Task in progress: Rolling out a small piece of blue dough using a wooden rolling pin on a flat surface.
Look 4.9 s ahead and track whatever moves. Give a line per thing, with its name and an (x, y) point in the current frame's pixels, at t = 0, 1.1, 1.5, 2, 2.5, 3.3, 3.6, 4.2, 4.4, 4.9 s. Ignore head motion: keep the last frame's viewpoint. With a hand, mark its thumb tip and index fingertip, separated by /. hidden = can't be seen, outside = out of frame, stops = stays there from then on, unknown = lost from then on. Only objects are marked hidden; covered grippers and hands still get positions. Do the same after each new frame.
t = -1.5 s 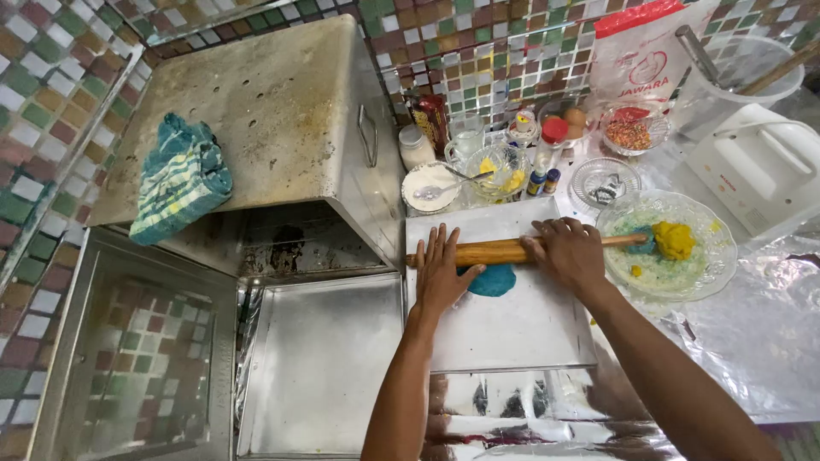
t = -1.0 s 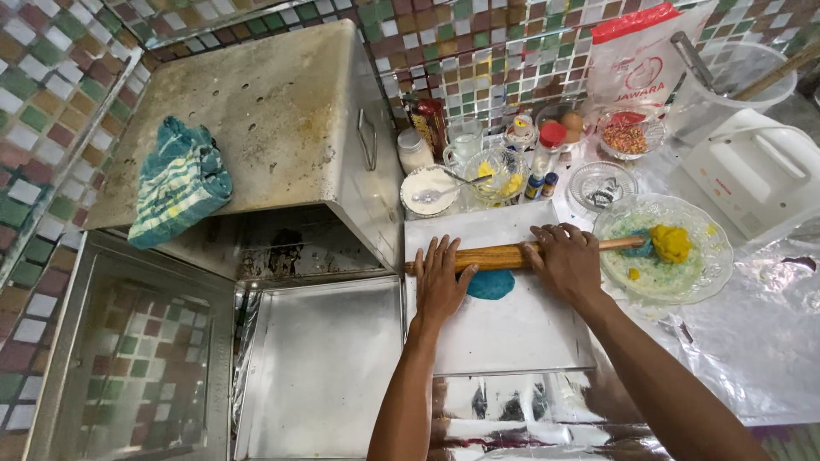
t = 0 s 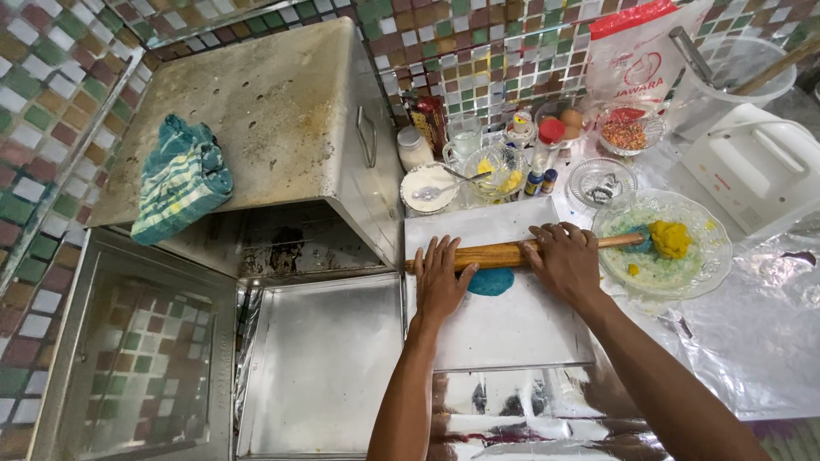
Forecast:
wooden rolling pin: (518, 254) (521, 272) (518, 258) (523, 281) (526, 306) (522, 286) (523, 280) (520, 259) (519, 262) (523, 287)
left hand: (477, 264)/(459, 239) (446, 241)/(440, 264) (439, 226)/(435, 247) (443, 254)/(439, 279) (449, 282)/(446, 304) (432, 241)/(434, 261) (433, 228)/(434, 246) (437, 209)/(438, 226) (437, 218)/(438, 236) (449, 280)/(441, 252)
right hand: (528, 245)/(531, 229) (523, 260)/(533, 249) (515, 231)/(524, 222) (525, 285)/(527, 253) (529, 348)/(538, 305) (509, 292)/(526, 267) (510, 276)/(525, 258) (508, 232)/(524, 222) (512, 241)/(525, 224) (518, 304)/(527, 265)

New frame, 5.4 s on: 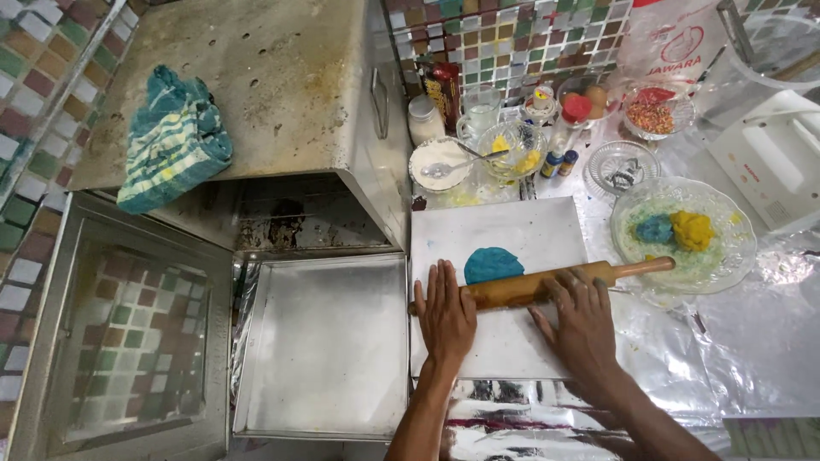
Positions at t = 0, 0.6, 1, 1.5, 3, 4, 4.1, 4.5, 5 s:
wooden rolling pin: (538, 287) (528, 251) (527, 239) (528, 247) (533, 263) (519, 238) stops
left hand: (464, 290)/(448, 263) (458, 235)/(439, 207) (456, 215)/(438, 186) (463, 229)/(450, 202) (470, 245)/(468, 218) (466, 237)/(463, 211) (463, 234)/(460, 212) (458, 224)/(458, 216) (440, 209)/(443, 208)
right hand: (533, 307)/(548, 279) (518, 240)/(529, 238) (514, 213)/(527, 214) (520, 229)/(530, 218) (532, 234)/(534, 224) (511, 192)/(526, 207) (515, 197)/(532, 209) stops

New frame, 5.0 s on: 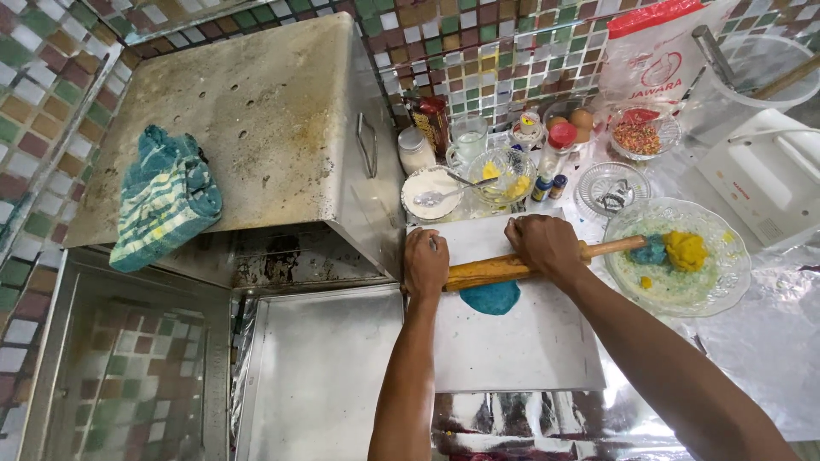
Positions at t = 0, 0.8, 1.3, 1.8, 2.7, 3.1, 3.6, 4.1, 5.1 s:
wooden rolling pin: (518, 266) (519, 267) (529, 297) (539, 328) stops
left hand: (435, 238)/(437, 236) (435, 240)/(437, 237) (457, 288)/(447, 262) (468, 328)/(462, 312) (479, 273)/(472, 266) (474, 269)/(480, 263) (475, 259)/(484, 266) (478, 275)/(486, 266) (504, 313)/(491, 321)
right hand: (511, 224)/(524, 241) (514, 224)/(524, 236) (525, 282)/(533, 261) (537, 344)/(545, 310) stops

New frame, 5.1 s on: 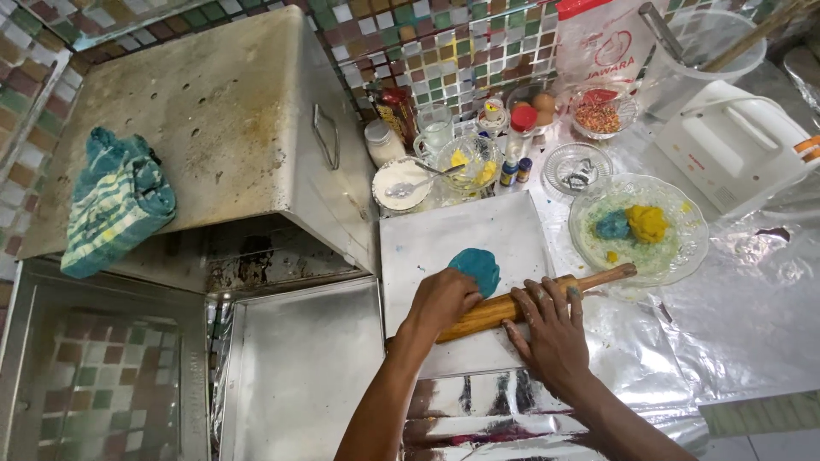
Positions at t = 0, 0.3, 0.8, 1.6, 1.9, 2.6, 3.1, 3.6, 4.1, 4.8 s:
wooden rolling pin: (510, 307) (509, 308) (505, 293) (494, 268) (490, 258) (489, 246) (503, 281) (498, 269) (492, 248) (493, 252)
left hand: (478, 296)/(465, 305) (469, 291)/(471, 266) (448, 284)/(448, 279) (432, 239)/(432, 235) (419, 223)/(423, 219) (412, 220)/(417, 214) (453, 282)/(441, 265) (445, 251)/(438, 237) (420, 210)/(423, 204) (434, 227)/(435, 222)
right hand: (508, 322)/(515, 290) (508, 323)/(515, 289) (496, 293)/(504, 267) (480, 236)/(491, 221) (476, 217)/(489, 203) (477, 202)/(483, 200) (504, 270)/(506, 260) (493, 249)/(502, 247) (481, 210)/(496, 215) (483, 220)/(495, 220)

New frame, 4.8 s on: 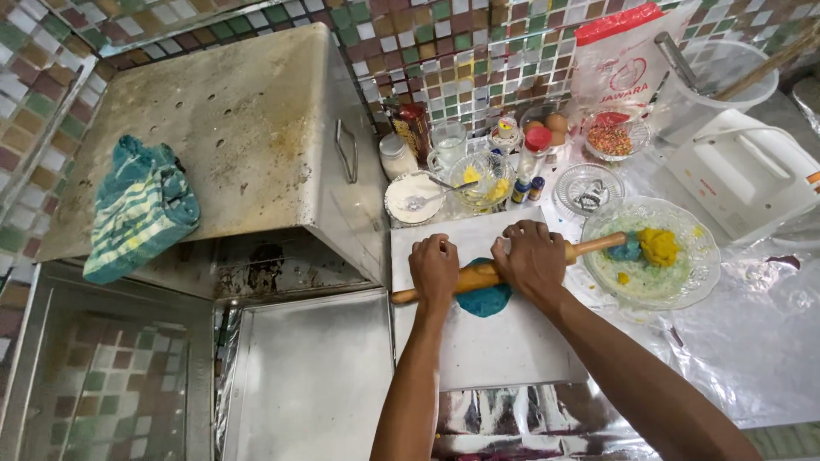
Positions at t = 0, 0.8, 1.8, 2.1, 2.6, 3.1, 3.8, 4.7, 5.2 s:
wooden rolling pin: (505, 270) (512, 292) (499, 255) (499, 252) (498, 249) (497, 249) (497, 251) (509, 282) (511, 284)
left hand: (446, 243)/(447, 238) (466, 289)/(452, 271) (438, 227)/(436, 213) (440, 222)/(437, 210) (440, 216)/(439, 207) (441, 213)/(439, 204) (440, 217)/(439, 207) (465, 282)/(447, 261) (471, 289)/(445, 262)
right hand: (496, 239)/(507, 239) (512, 287)/(514, 264) (480, 225)/(498, 230) (481, 224)/(498, 228) (479, 216)/(495, 230) (480, 213)/(493, 228) (481, 217)/(495, 231) (502, 290)/(501, 262) (496, 301)/(501, 265)

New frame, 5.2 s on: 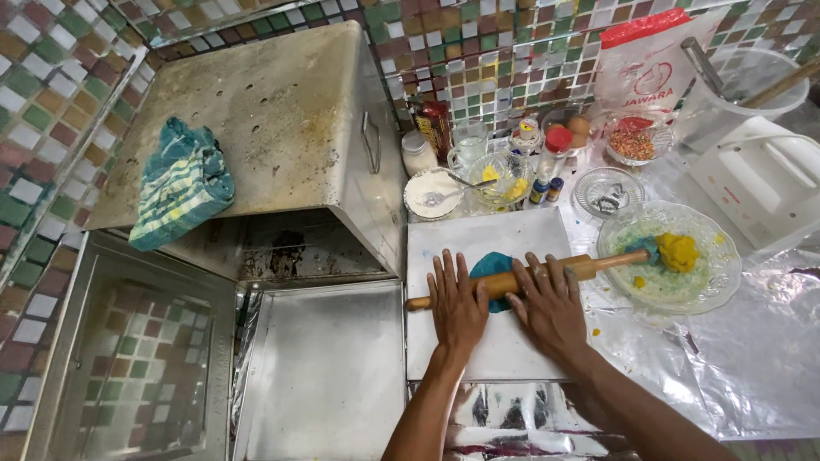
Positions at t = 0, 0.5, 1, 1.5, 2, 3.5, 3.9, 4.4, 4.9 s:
wooden rolling pin: (524, 280) (514, 260) (512, 247) (515, 259) (523, 280) (534, 319) stops
left hand: (484, 282)/(460, 255) (468, 242)/(438, 212) (457, 222)/(435, 195) (468, 244)/(449, 218) (480, 288)/(468, 263) (476, 304)/(471, 287) (509, 295)/(517, 281) (522, 285)/(520, 257) (511, 266)/(510, 260)
right hand: (509, 296)/(515, 262) (494, 245)/(503, 236) (494, 223)/(500, 218) (498, 245)/(500, 237) (513, 307)/(507, 270) (525, 309)/(526, 305) stops

